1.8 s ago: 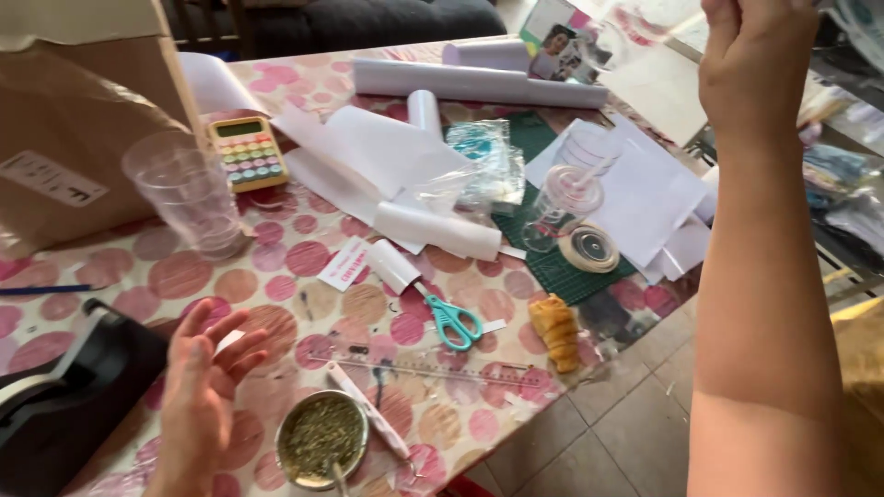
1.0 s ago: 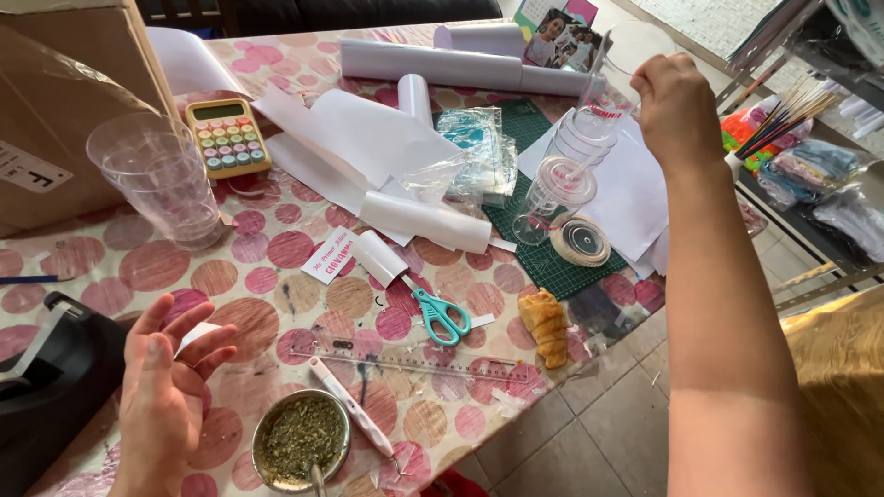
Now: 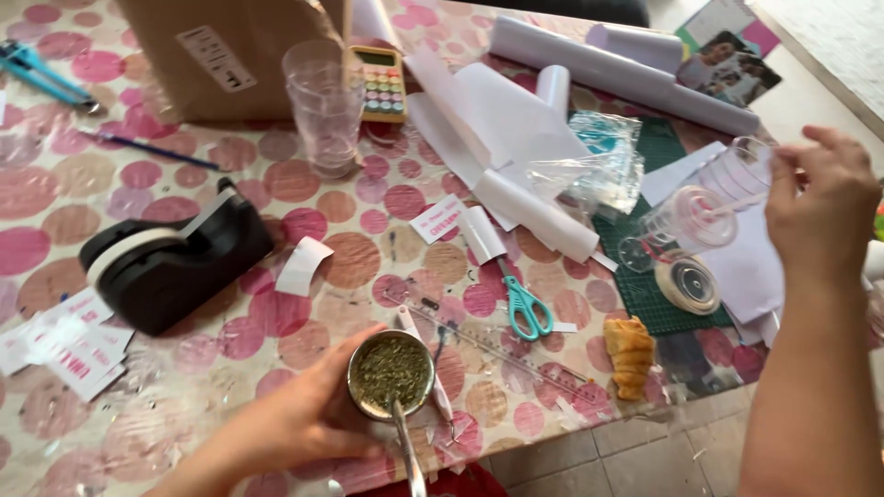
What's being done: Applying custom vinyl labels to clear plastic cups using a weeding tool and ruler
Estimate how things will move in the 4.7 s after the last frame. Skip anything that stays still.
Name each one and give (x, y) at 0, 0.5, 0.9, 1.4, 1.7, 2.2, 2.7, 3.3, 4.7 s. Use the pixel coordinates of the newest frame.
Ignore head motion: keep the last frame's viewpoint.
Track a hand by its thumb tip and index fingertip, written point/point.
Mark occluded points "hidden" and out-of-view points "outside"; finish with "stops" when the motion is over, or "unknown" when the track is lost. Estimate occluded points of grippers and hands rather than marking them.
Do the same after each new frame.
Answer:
black mate cup with metal straw: (389, 376) (398, 371) (426, 397) (429, 419) (423, 412) (417, 403) (394, 331) (354, 217) (354, 205)
curled white paper scrap: (481, 233) (477, 231) (478, 222) (306, 303) (320, 244) (419, 141) (429, 154) stops
small white backing paper scrap: (303, 265) (303, 265) (303, 265) (303, 265) (324, 231) (412, 130) stops
white and pink weeding pen: (434, 376) (434, 376) (434, 376) (434, 376) (434, 376) (434, 376) (453, 355) (472, 333) (474, 373)
clear plastic ruler: (490, 345) (490, 345) (490, 345) (490, 345) (490, 345) (490, 345) (487, 339) (482, 329) (508, 347)
curled white transfer tape strip: (536, 215) (536, 215) (536, 215) (536, 215) (536, 215) (536, 215) (536, 215) (536, 215) (476, 324)
left hand: (377, 454)/(381, 330) (405, 432)/(384, 333) (433, 466)/(410, 342) (423, 482)/(410, 360) (415, 475)/(402, 353) (405, 463)/(403, 343) (405, 391)/(383, 281) (376, 258)/(345, 187) (422, 342)/(417, 289)
right hand: (772, 160)/(775, 146) (477, 255)/(480, 218) (477, 240)/(479, 209) (327, 297)/(309, 286) (336, 249)/(331, 238) (410, 170)/(410, 151) (442, 386)/(446, 354) (487, 358)/(488, 343) (551, 331)/(562, 316)

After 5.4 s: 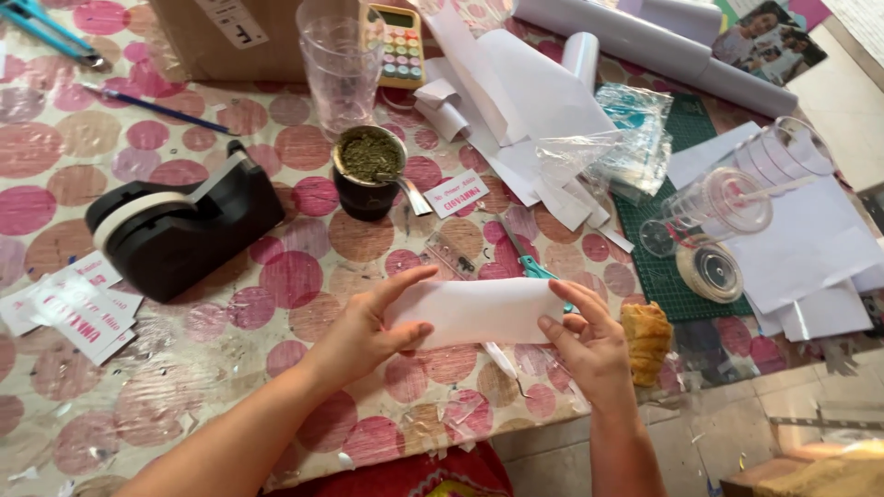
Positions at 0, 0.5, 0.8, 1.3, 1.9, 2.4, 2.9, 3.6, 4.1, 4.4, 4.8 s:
curled white transfer tape strip: (477, 312) (462, 309) (460, 307) (452, 288) (468, 303) (505, 298) (478, 263) stops
small white transfer tape square: hidden hidden hidden hidden hidden (429, 326) (431, 366) (375, 388) (378, 382) (386, 382) (458, 371)
teal scissors: (530, 265) (530, 265) (534, 275) (479, 417) (469, 377) (473, 360) (510, 284) (549, 244) stops
white label with pink lettering: (87, 322) (87, 322) (87, 322) (87, 322) (87, 322) (87, 322) (87, 322) (87, 322) (70, 315) (62, 313) (296, 372)
left hand: (427, 329)/(435, 268) (415, 325)/(433, 283) (416, 323)/(433, 285) (421, 315)/(423, 271) (433, 331)/(437, 281) (443, 342)/(449, 292) (435, 387)/(443, 335) (62, 309)/(20, 271) (65, 321)/(29, 275) (29, 315)/(18, 313) (275, 394)/(263, 357)
right hand: (544, 320)/(558, 283) (556, 288)/(563, 275) (544, 296)/(554, 289) (498, 437)/(478, 472) (471, 403)/(465, 428) (470, 387)/(472, 410) (524, 310)/(537, 305) (462, 361)/(471, 331) (382, 384)/(415, 348) (400, 369)/(417, 338) (476, 360)/(476, 338)

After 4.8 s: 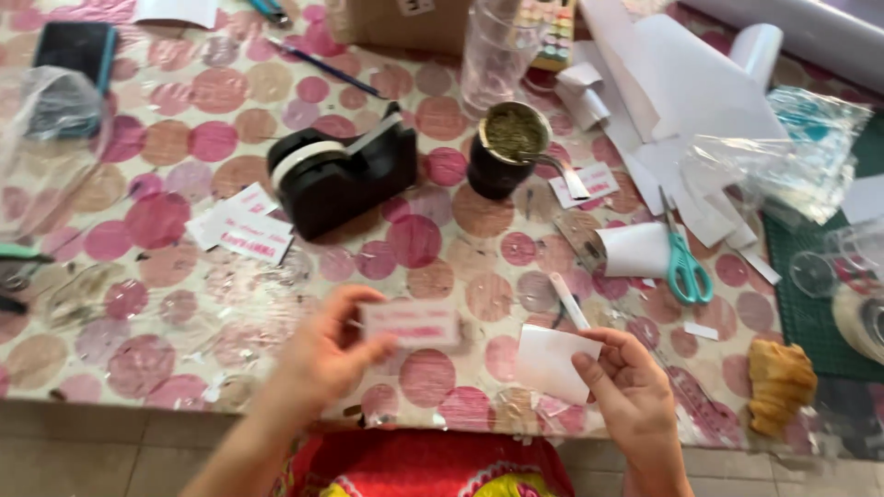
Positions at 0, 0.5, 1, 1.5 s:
small white transfer tape square: (558, 363) (598, 372) (508, 394) (510, 404)
white label with pink lettering: (410, 324) (475, 352) stops
left hand: (389, 339)/(383, 304) (436, 345)/(428, 299) (522, 402)/(530, 380) (518, 403)/(544, 369)
right hand: (579, 357)/(582, 335) (619, 373)/(625, 351) (531, 387)/(538, 360) (548, 383)/(549, 363)

